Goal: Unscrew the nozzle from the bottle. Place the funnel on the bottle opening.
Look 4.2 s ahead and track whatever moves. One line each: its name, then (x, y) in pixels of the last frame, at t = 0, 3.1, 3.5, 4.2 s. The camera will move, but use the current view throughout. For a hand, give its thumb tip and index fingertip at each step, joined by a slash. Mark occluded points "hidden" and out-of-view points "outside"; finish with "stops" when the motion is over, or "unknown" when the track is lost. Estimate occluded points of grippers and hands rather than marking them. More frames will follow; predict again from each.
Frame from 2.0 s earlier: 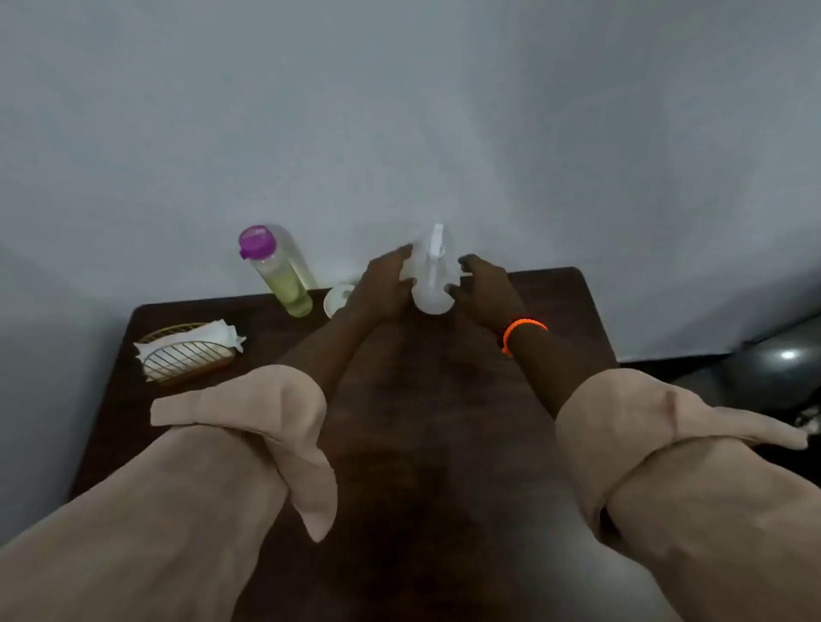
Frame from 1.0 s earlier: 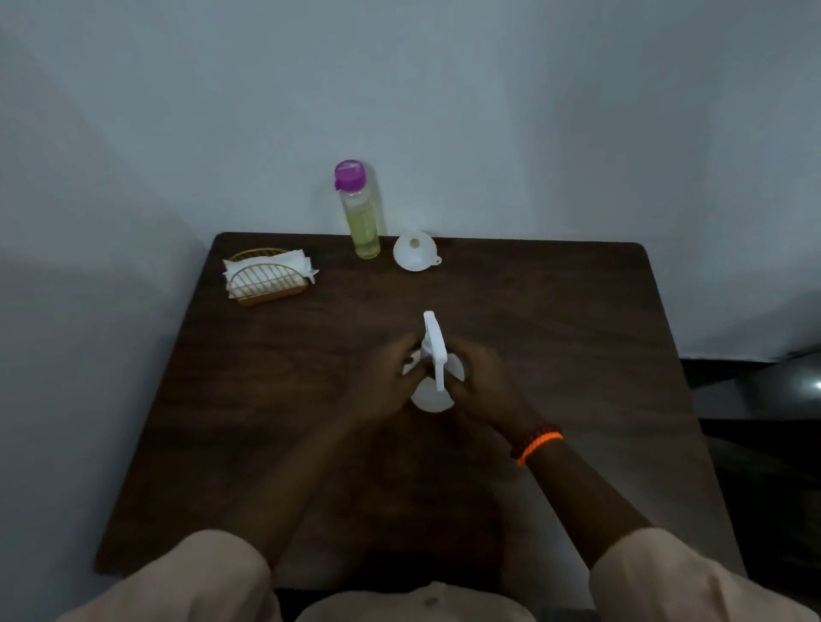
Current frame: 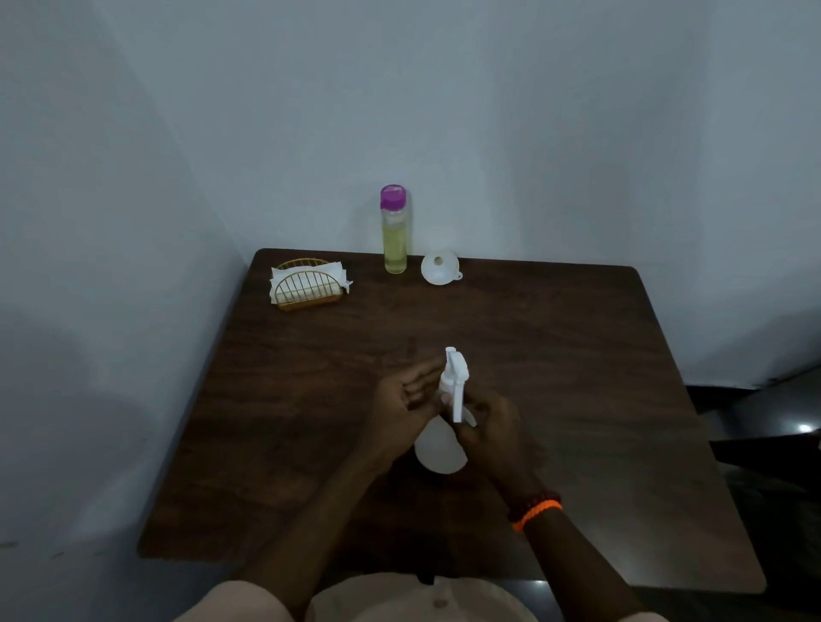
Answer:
translucent white spray bottle body: (443, 444) (468, 408) stops
white trigger spray nozzle with tube: (455, 377) (319, 424) (312, 440) (317, 443)
left hand: (440, 400)/(436, 367) (339, 414)/(342, 407) (323, 446)/(333, 442) (341, 453)/(346, 441)
right hand: (446, 402)/(447, 402) (460, 402)/(473, 385) stops

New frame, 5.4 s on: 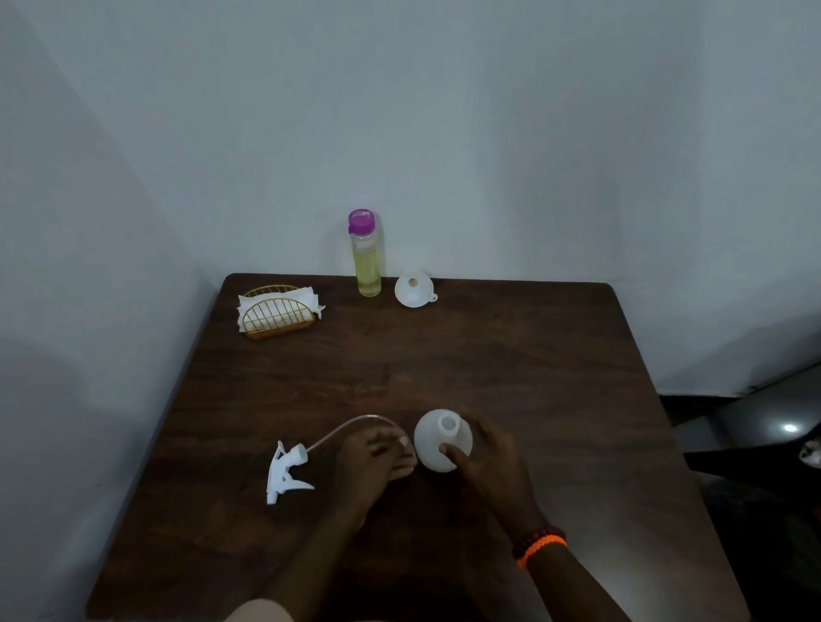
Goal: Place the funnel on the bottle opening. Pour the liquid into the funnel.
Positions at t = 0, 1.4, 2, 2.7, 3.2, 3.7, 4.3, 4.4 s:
translucent white spray bottle body: (443, 439) (448, 460) stops
white plastic funnel: (414, 289) (415, 284) (443, 320) (461, 422) (460, 428) stops
left hand: (402, 444)/(403, 437) (396, 291)/(396, 291) (420, 318)/(421, 317) (433, 415)/(434, 413) (434, 419)/(436, 418) (409, 376)/(413, 411) (378, 234)/(353, 214) (377, 231)/(356, 213)
right hand: (443, 447)/(461, 412) (435, 296)/(439, 290) (469, 322)/(465, 313) (498, 424)/(491, 414) (496, 425)/(489, 416) (513, 349)/(516, 395) (376, 270)/(388, 244) (367, 262)/(376, 241)

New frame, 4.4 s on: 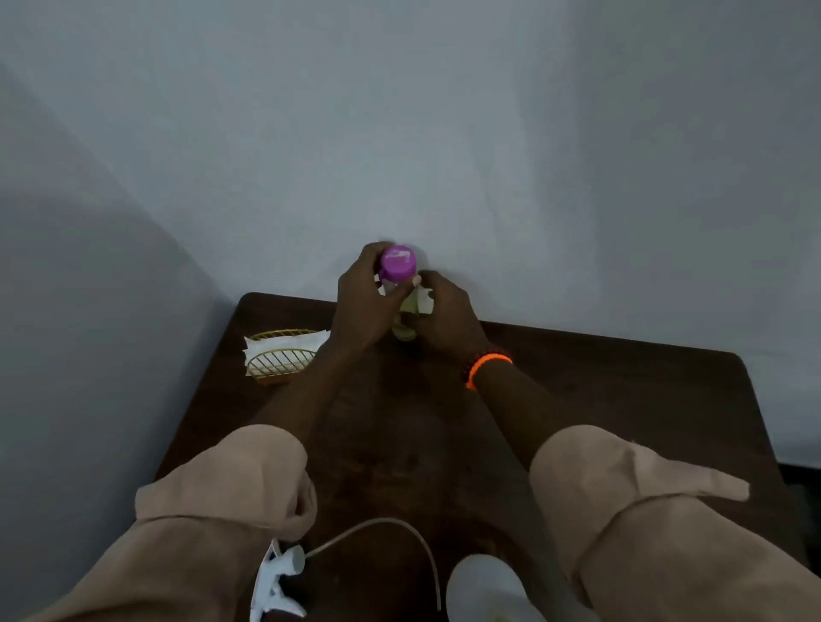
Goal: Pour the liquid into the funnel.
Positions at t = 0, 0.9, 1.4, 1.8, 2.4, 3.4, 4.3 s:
tall clear bottle of yellow liquid: (405, 308) (652, 523) outside outside outside outside outside
purple bottle cap: (398, 263) outside hidden outside outside outside hidden
left hand: (417, 281)/(391, 252) outside/(790, 298) outside outside outside outside outside
right hand: (400, 317)/(417, 282) (671, 615)/(677, 451) outside outside outside outside outside

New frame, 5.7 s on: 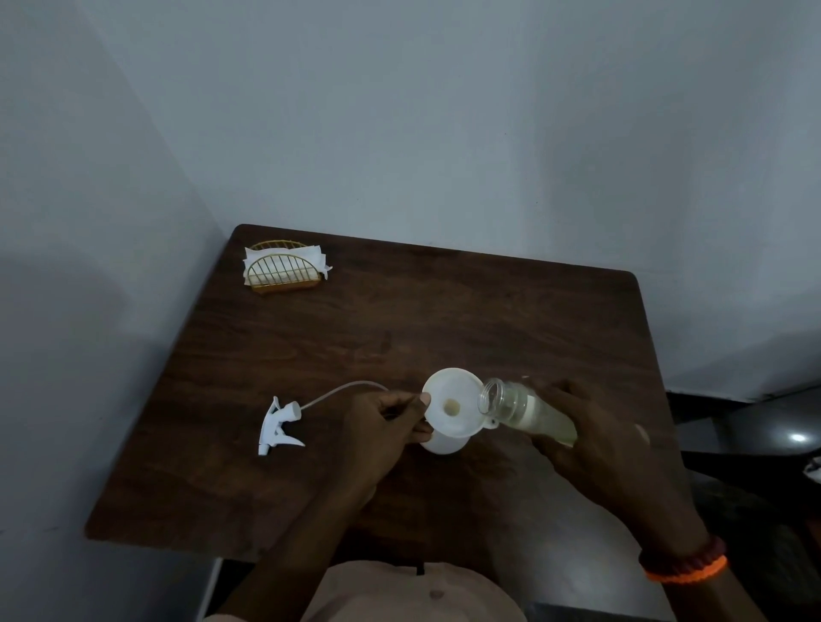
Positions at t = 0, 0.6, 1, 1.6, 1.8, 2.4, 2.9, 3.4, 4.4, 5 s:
tall clear bottle of yellow liquid: (544, 415) (554, 417) (554, 415) (557, 414) (557, 413) (560, 408) (564, 407) (565, 404) stops
right hand: (528, 437)/(527, 380) (528, 439)/(527, 380) (530, 439)/(525, 380) (532, 436)/(527, 378) (534, 434)/(528, 372) (537, 433)/(528, 371) (544, 435)/(533, 373) stops

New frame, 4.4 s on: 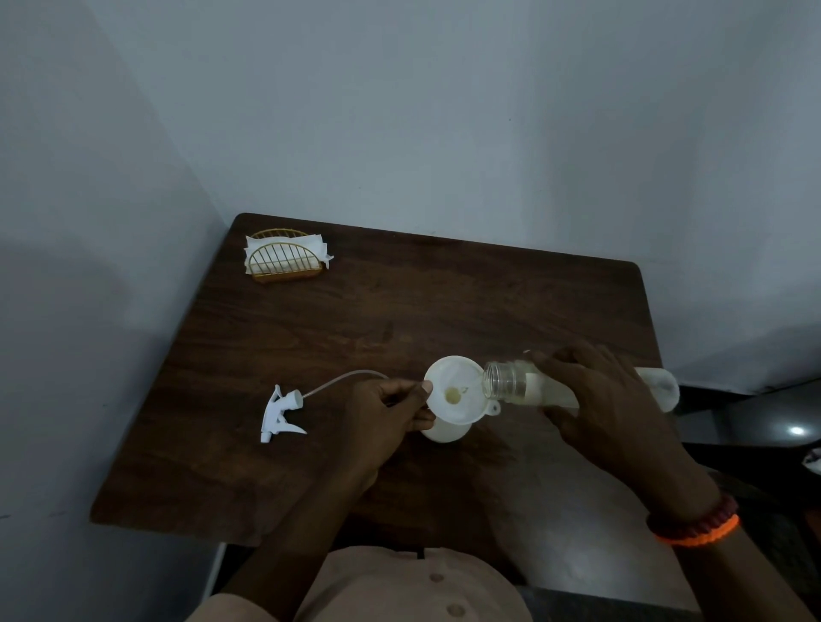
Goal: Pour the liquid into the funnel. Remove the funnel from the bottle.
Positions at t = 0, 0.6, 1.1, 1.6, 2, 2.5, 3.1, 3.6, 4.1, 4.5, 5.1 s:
tall clear bottle of yellow liquid: (567, 390) (566, 388) (566, 387) (568, 386) (569, 385) (561, 389) (538, 406) (535, 436) (507, 485) (429, 494) (392, 487)
left hand: (427, 387)/(430, 386) (428, 385)/(431, 384) (428, 387)/(431, 385) (429, 386)/(431, 386) (429, 385)/(432, 385) (429, 385)/(432, 384) (430, 386)/(432, 386) (432, 392)/(433, 393) (393, 430)/(382, 417) (385, 458)/(372, 422) (385, 487)/(379, 420)
right hand: (547, 418)/(535, 356) (545, 417)/(535, 355) (544, 416)/(534, 354) (546, 411)/(535, 351) (546, 416)/(536, 354) (536, 411)/(524, 351) (526, 434)/(531, 398) (508, 463)/(529, 421) (481, 516)/(500, 474) (414, 524)/(425, 475) (366, 501)/(381, 458)

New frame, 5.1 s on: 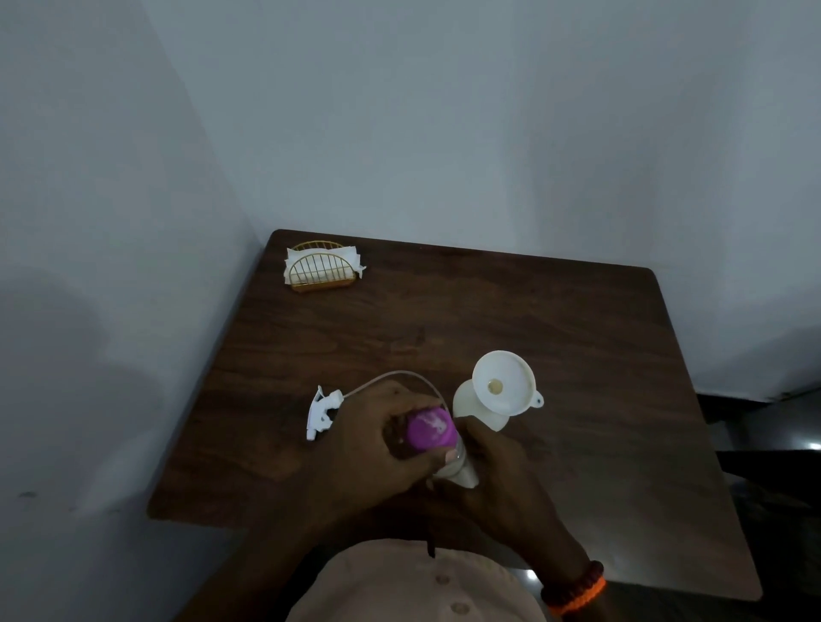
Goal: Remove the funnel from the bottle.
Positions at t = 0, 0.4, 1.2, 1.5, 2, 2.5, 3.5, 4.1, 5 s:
tall clear bottle of yellow liquid: (452, 463) (441, 465) (427, 469) (421, 476) (418, 484) (415, 481) (404, 482) (419, 483) (384, 236)
purple bottle cap: (431, 428) (422, 436) (406, 442) (399, 452) (388, 446) (388, 445) (394, 456) (396, 446) (374, 147)
left hand: (456, 452)/(442, 398) (434, 462)/(440, 400) (428, 474)/(424, 391) (419, 474)/(432, 414) (438, 479)/(430, 414) (427, 464)/(410, 403) (439, 499)/(429, 399) (421, 477)/(408, 411) (402, 164)/(386, 114)
right hand: (430, 474)/(438, 437) (415, 473)/(427, 427) (400, 470)/(414, 433) (392, 477)/(408, 433) (390, 479)/(403, 436) (391, 489)/(401, 445) (378, 493)/(402, 432) (385, 496)/(401, 439) (368, 229)/(382, 193)

